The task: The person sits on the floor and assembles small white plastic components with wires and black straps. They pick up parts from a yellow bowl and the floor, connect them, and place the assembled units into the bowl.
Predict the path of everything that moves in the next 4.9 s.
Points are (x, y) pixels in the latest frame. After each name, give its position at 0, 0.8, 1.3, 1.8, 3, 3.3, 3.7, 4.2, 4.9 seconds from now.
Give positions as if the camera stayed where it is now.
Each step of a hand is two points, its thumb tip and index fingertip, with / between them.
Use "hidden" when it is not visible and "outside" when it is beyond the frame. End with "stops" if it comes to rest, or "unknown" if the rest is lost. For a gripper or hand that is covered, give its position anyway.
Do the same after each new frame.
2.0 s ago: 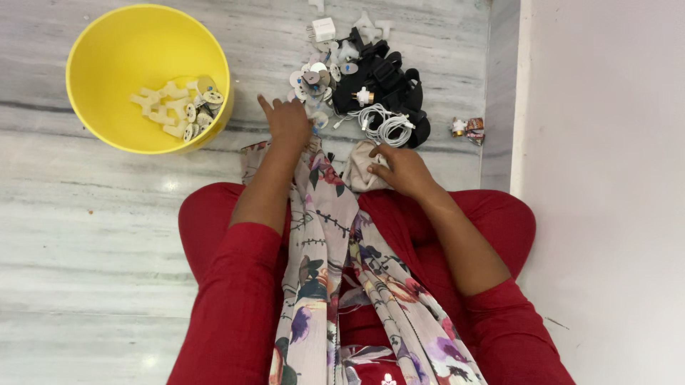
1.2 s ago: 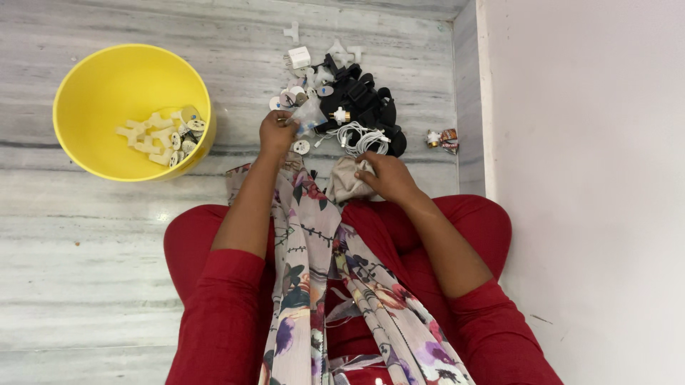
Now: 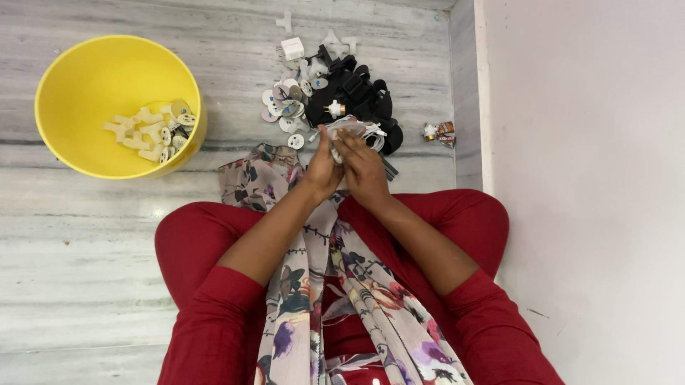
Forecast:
beige cloth: (340, 158) (375, 163) (359, 180) (345, 177) (339, 172) (349, 164) (352, 172) (353, 172) (356, 166)
small clear zip bag of parts: (342, 136) (351, 134) (359, 151) (128, 86) (166, 109) stops
white disc with blue mark: (296, 141) (296, 141) (296, 141) (296, 141) (321, 126) (328, 121) (352, 134) (350, 142) (351, 159)
left hand: (321, 126)/(359, 125) (340, 134)/(356, 139) (354, 145)/(342, 142) (110, 95)/(104, 89) (298, 143)/(295, 141) (318, 123)/(324, 123) (345, 136)/(352, 138) (345, 143)/(351, 148) (345, 146)/(350, 162)
right hand: (347, 161)/(335, 139) (390, 132)/(388, 116) (355, 153)/(353, 145) (344, 180)/(350, 178) (345, 184)/(347, 176) (353, 146)/(354, 137) (360, 155)/(357, 143) (358, 157)/(368, 142) (360, 151)/(362, 132)

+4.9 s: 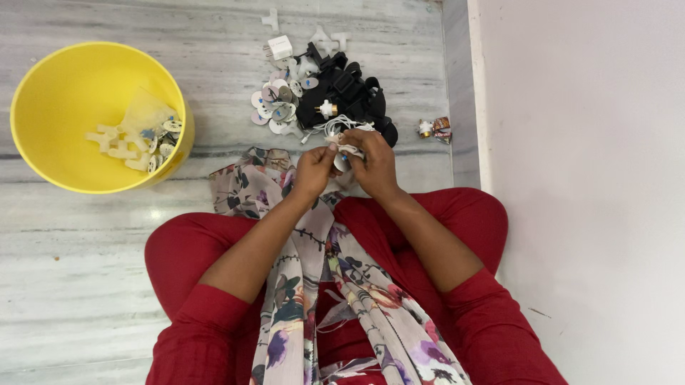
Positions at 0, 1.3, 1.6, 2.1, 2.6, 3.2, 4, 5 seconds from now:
beige cloth: (346, 166) (344, 171) (341, 169) (339, 172) (336, 175) (333, 176) (336, 175) (343, 161)
white disc with blue mark: (340, 159) (338, 155) (336, 144) (336, 140) (333, 141) (144, 123) (157, 121) (157, 121)
white T-shaped plastic piece: hidden hidden hidden hidden hidden (289, 133) hidden (330, 142)
left hand: (335, 145)/(341, 161) (336, 146)/(333, 139) (331, 142)/(329, 139) (333, 145)/(329, 144) (327, 142)/(324, 141) (134, 125)/(132, 119) (287, 140)/(292, 121) (313, 151)/(326, 141)
right hand: (349, 150)/(350, 131) (348, 156)/(346, 149) (345, 153)/(346, 144) (346, 154)/(347, 146) (342, 162)/(343, 154) (349, 197)/(344, 189) (348, 190)/(339, 182) (343, 153)/(345, 141)

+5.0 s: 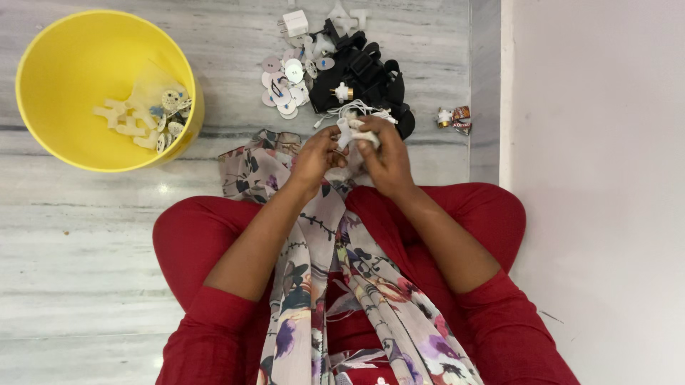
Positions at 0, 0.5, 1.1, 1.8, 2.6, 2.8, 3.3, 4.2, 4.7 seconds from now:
beige cloth: (361, 152) (363, 159) (348, 163) (355, 165) (368, 157) (355, 169) (360, 175) (356, 159) (358, 166)
white T-shaped plastic piece: (347, 132) (350, 143) (346, 136) (355, 140) (357, 149) (349, 159) (359, 151) (348, 137) (355, 141)
left hand: (329, 141)/(343, 131) (341, 153)/(352, 127) (338, 143)/(338, 132) (351, 144)/(349, 136) (347, 142)/(346, 131) (348, 145)/(342, 120) (360, 146)/(352, 123) (350, 135)/(346, 130) (353, 143)/(350, 136)
right hand: (362, 143)/(364, 132) (355, 150)/(362, 139) (347, 158)/(348, 147) (360, 153)/(363, 143) (374, 132)/(369, 129) (357, 155)/(353, 147) (365, 142)/(361, 136) (359, 141)/(356, 134) (361, 140)/(355, 144)

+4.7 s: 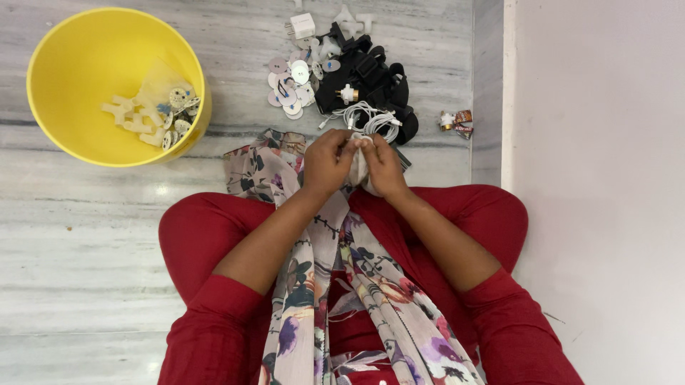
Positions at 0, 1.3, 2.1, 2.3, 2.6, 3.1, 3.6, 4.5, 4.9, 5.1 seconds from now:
beige cloth: (361, 166) (415, 164) (388, 159) (380, 152) (376, 162) (391, 154) (360, 163) (374, 155) (362, 163) (354, 165)
white and gold plug adapter: (447, 121) (435, 128) (347, 133) (355, 136) (362, 143) (363, 140) (355, 135) (345, 139) (345, 151) (341, 151)
left hand: (357, 142)/(354, 135) (186, 105)/(172, 114) (355, 140)/(343, 123) (362, 146)/(357, 127) (363, 152)/(364, 135) (360, 141)/(360, 131) (349, 135)/(352, 128) (332, 128)/(351, 134) (332, 137)/(343, 151) (329, 135)/(340, 150)
right hand: (365, 140)/(358, 143) (435, 138)/(436, 121) (384, 129)/(391, 122) (385, 127)/(384, 122) (370, 140)/(364, 131) (405, 116)/(399, 114) (365, 141)/(367, 136) (372, 133)/(372, 126) (356, 144)/(356, 139) (354, 151)/(356, 145)

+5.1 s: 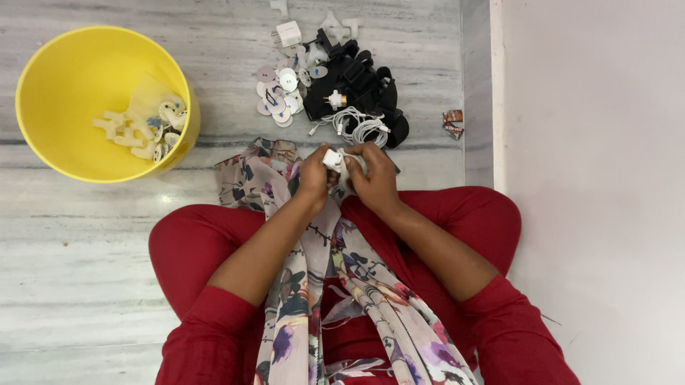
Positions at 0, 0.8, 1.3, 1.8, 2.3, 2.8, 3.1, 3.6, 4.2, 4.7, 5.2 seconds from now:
beige cloth: (348, 173) (346, 177) (344, 181) (353, 173) (340, 183) (352, 165) (362, 163) (349, 158) (361, 166) (362, 175) (365, 170)
white and gold plug adapter: (334, 160) (331, 161) (328, 162) (331, 160) (327, 153) (346, 141) (349, 143) (342, 141) (347, 142) (353, 145) (355, 144)
left hand: (323, 144)/(334, 158) (324, 147)/(332, 163) (321, 149)/(333, 159) (321, 148)/(335, 158) (314, 144)/(330, 148) (343, 146)/(344, 136) (347, 146)/(344, 142) (329, 139)/(340, 137) (342, 146)/(338, 141) (351, 152)/(340, 130) (349, 147)/(345, 132)
right hand: (347, 160)/(349, 154) (346, 164)/(347, 157) (349, 163)/(345, 157) (350, 155)/(350, 149) (334, 174)/(336, 168) (357, 152)/(360, 146) (367, 131)/(368, 129) (354, 151)/(350, 141) (359, 150)/(359, 136) (360, 149)/(359, 145) (370, 145)/(367, 136)

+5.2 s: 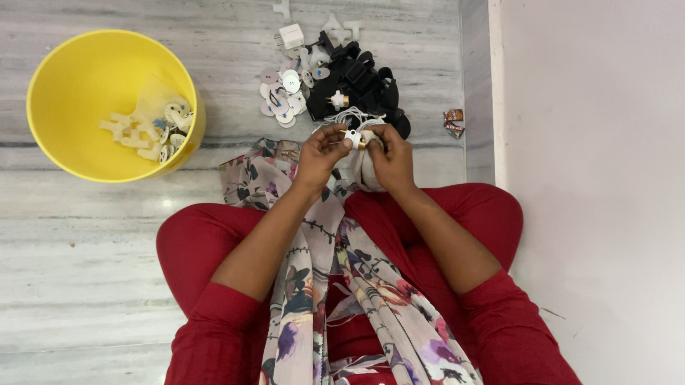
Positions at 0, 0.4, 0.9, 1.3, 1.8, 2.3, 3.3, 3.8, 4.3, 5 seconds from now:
beige cloth: (365, 166) (367, 163) (367, 172) (359, 187) (357, 187) (348, 191) (374, 163) (385, 166) (380, 183) (383, 164)
white and gold plug adapter: (355, 139) (348, 133) (361, 139) (164, 94) (176, 106) (188, 118) stops
white and gold plug adapter: (339, 101) (339, 101) (339, 101) (339, 101) (339, 101) (338, 104) (353, 126) (364, 141) (366, 153) (354, 127)
left hand: (350, 143)/(345, 128) (343, 140)/(339, 124) (352, 145)/(353, 121) (166, 99)/(152, 73) (187, 105)/(161, 81) (340, 115)/(341, 91) (372, 162)/(380, 140) (364, 142)/(345, 100) (362, 148)/(360, 111) (352, 124)/(340, 93)
right hand: (370, 140)/(367, 132) (373, 139)/(371, 128) (367, 149)/(361, 144) (360, 183)/(355, 175) (359, 184)/(356, 173) (348, 191)/(342, 178) (383, 134)/(379, 134) (400, 135)/(398, 130) (377, 162)/(372, 150) (397, 125)/(392, 119)

